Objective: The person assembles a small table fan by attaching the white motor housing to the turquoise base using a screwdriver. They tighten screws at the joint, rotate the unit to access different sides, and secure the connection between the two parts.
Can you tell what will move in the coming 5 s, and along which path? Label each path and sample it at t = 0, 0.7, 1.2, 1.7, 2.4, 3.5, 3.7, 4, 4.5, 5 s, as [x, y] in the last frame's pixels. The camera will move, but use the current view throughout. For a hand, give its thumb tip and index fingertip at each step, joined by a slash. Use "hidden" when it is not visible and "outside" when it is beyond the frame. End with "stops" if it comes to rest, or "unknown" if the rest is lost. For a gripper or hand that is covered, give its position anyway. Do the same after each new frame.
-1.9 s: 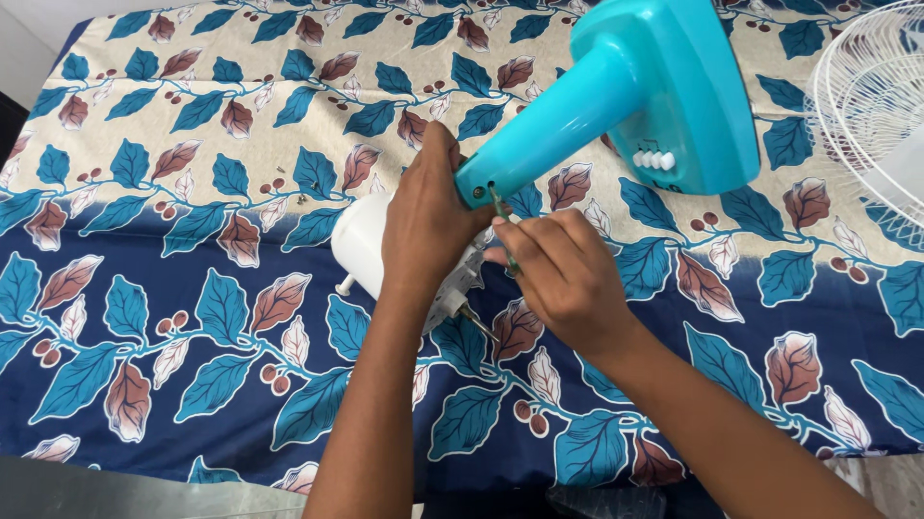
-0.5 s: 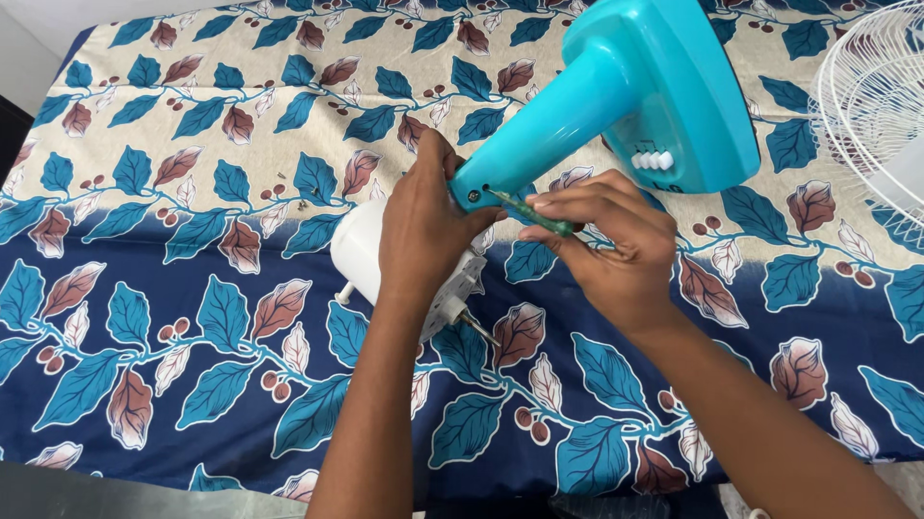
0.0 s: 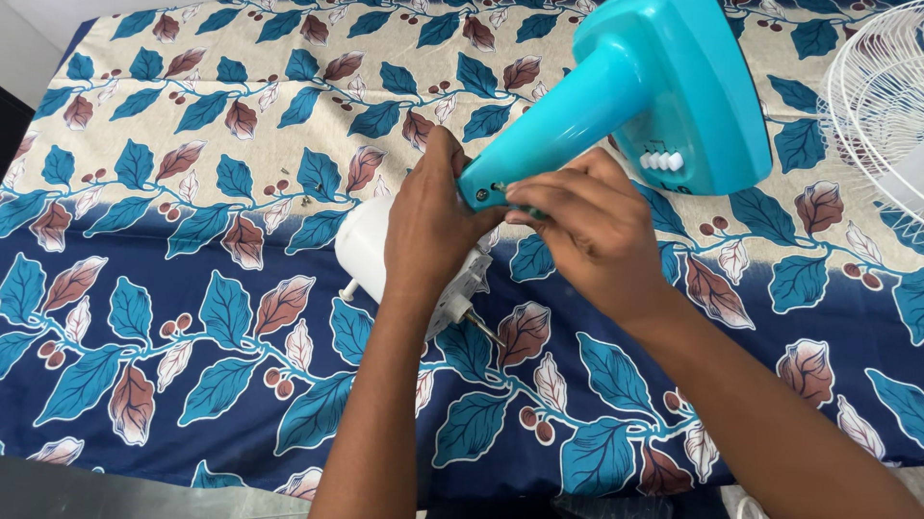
turquoise fan stand with white motor housing: [580, 112] [583, 108] [570, 104] [568, 105] [571, 90] stops
small green screwdriver: [525, 206] [503, 231] [523, 156] [532, 175] [568, 227] [551, 261] stops
white wing knob screw: hidden hidden hidden hidden hidden hidden hidden [430, 148] [466, 166] [481, 178]
left hand: [512, 214]/[456, 165] [498, 205]/[452, 166] [506, 212]/[453, 162] [503, 199]/[452, 162] [507, 211]/[452, 161] [470, 184]/[431, 160] [422, 176]/[432, 152] [447, 152]/[435, 93] [471, 178]/[466, 143] [480, 184]/[473, 168]
right hand: [514, 221]/[513, 196] [486, 237]/[501, 222] [514, 152]/[520, 140] [508, 185]/[512, 166] [553, 239]/[555, 225] [555, 197]/[509, 170] stops

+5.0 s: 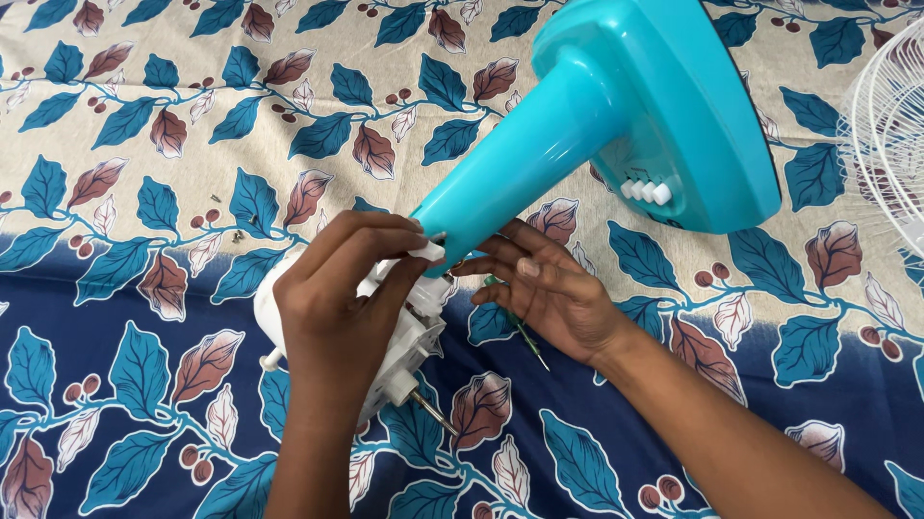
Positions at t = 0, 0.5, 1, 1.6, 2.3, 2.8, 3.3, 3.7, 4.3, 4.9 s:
turquoise fan stand with white motor housing: [543, 138] [546, 139] [546, 141] [545, 139] [547, 142] [531, 164] [522, 171] [510, 170] [515, 170] [517, 169]
white wing knob screw: [427, 249] [443, 259] [446, 261] [458, 234] [444, 255] [437, 253] [443, 254] [439, 249] [434, 236] [441, 244]
left hand: [428, 255]/[416, 241] [434, 262]/[430, 257] [434, 267]/[434, 256] [451, 266]/[463, 231] [410, 238]/[420, 201] [409, 240]/[417, 207] [433, 280]/[434, 248] [421, 269]/[402, 257] [412, 264]/[406, 211] [431, 281]/[422, 219]
right hand: [526, 266]/[474, 223] [527, 266]/[474, 226] [526, 265]/[474, 226] [528, 264]/[471, 222] [518, 263]/[479, 233] [469, 267]/[469, 245] [461, 264]/[455, 230] [454, 289]/[448, 277] [443, 297]/[446, 242] [450, 285]/[465, 214]

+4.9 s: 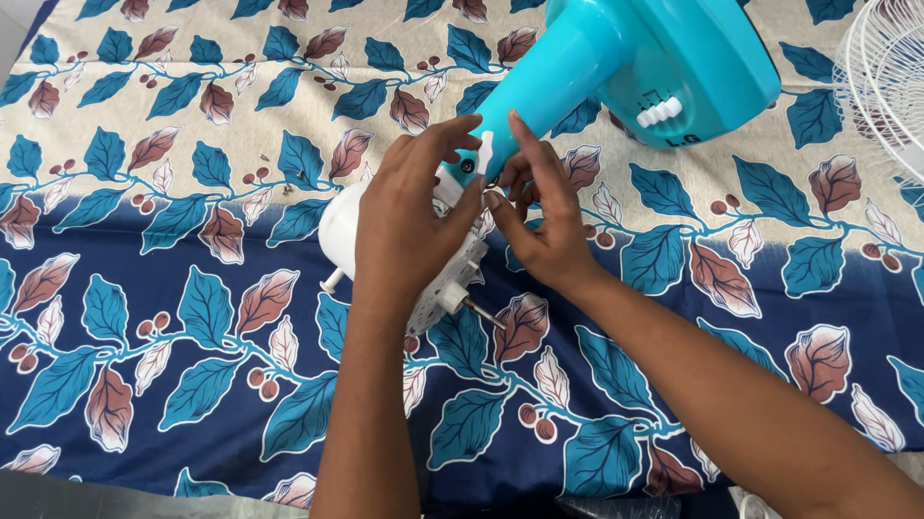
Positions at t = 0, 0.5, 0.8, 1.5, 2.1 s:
left hand: [478, 183]/[474, 119] [457, 163]/[457, 117] [453, 165]/[455, 102] [459, 169]/[451, 102] [456, 157]/[434, 94]
right hand: [490, 199]/[505, 127] [488, 195]/[503, 146] [487, 202]/[497, 162] [487, 199]/[486, 161] [499, 196]/[502, 157]

